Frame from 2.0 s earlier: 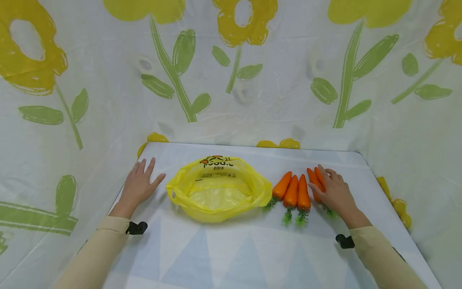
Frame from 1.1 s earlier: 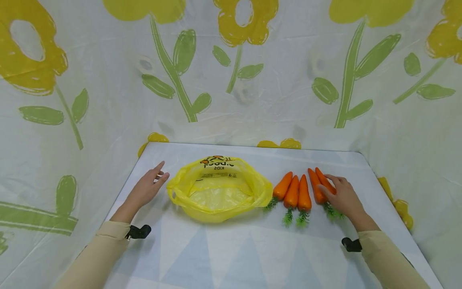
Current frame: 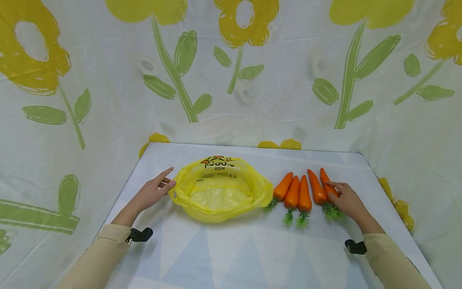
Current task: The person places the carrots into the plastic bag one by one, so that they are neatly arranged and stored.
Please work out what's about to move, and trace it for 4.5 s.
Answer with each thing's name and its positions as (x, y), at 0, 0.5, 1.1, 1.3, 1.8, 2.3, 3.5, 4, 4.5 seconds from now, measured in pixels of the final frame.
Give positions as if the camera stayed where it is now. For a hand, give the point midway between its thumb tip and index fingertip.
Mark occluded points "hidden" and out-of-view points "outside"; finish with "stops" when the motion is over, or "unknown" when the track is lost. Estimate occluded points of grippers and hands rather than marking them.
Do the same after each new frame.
left hand: (172, 177) (175, 179) (179, 182) (179, 182) (180, 183) stops

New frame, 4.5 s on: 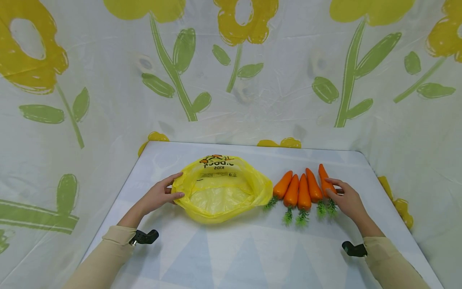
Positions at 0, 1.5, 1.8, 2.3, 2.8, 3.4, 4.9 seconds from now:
orange carrot with green leaves: (326, 181) (318, 178) (316, 177) (313, 177) (310, 177) (306, 177) (285, 177)
right hand: (324, 184) (317, 181) (316, 180) (315, 180) (311, 181) (307, 182) (287, 183)

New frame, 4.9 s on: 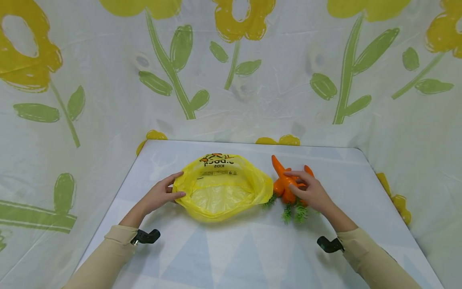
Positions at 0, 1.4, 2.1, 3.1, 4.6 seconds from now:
orange carrot with green leaves: (284, 175) (263, 177) (253, 177) (240, 178) (224, 179)
right hand: (286, 180) (266, 183) (255, 184) (239, 183) (222, 182)

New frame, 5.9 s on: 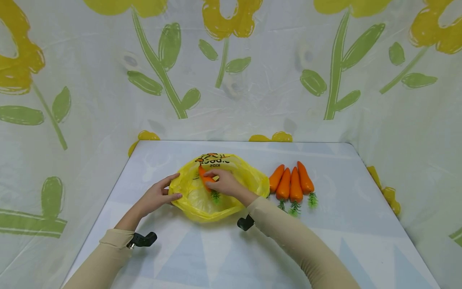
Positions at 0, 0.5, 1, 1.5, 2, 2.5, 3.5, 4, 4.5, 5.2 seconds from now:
orange carrot with green leaves: (206, 179) (203, 183) (200, 183) (196, 185) stops
right hand: (202, 181) (198, 185) (194, 188) (193, 190) (193, 191) (197, 188) (208, 185) (215, 184) (218, 183) (225, 179)

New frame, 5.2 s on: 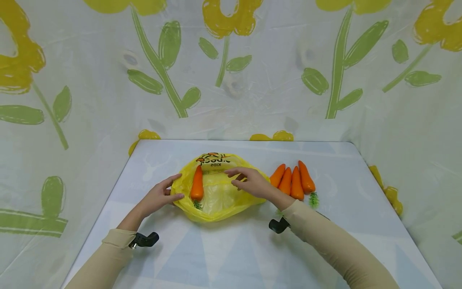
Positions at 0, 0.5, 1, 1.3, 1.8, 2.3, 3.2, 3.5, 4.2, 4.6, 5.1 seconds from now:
right hand: (226, 179) (233, 177) (241, 175) (248, 171) (255, 172) (261, 172) (277, 172) (283, 174) (296, 173) (302, 174) (304, 179)

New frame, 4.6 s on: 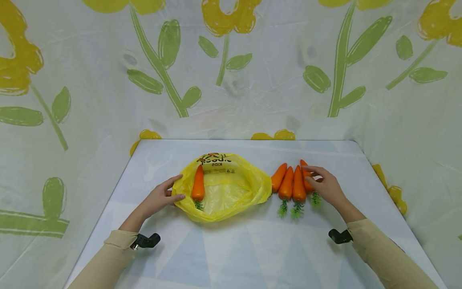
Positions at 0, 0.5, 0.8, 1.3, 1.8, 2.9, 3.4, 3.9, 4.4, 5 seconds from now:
orange carrot with green leaves: (307, 177) (306, 178) (307, 179) (308, 183) (308, 184) (306, 177) (300, 176) (293, 176) (288, 175) (282, 173)
right hand: (304, 173) (306, 179) (305, 180) (308, 186) (309, 188) (310, 181) (307, 181) (302, 182) (297, 181) (292, 180)

